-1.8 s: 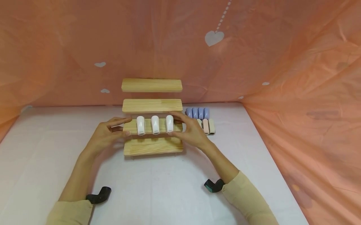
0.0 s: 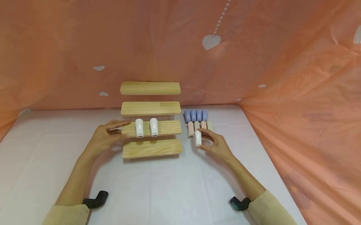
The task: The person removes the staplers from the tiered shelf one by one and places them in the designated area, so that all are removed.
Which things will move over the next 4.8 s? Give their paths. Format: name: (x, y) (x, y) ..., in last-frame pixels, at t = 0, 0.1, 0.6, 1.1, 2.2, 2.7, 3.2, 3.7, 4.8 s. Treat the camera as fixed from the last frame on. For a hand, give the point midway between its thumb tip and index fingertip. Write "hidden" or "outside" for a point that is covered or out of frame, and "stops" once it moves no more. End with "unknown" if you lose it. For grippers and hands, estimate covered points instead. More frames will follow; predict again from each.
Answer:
white mini stapler: (197, 138) (198, 139) (197, 144) (197, 145) (199, 147) stops
right hand: (196, 139) (196, 140) (195, 144) (195, 144) (191, 133) (181, 128) (170, 126) (159, 126) (150, 127)

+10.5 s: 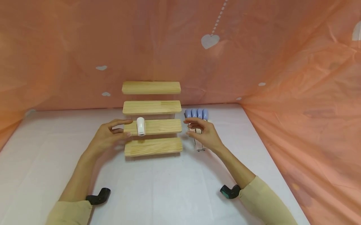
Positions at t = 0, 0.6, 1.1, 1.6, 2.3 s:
right hand: (184, 127) (164, 125) (150, 125) (139, 126) (140, 126)

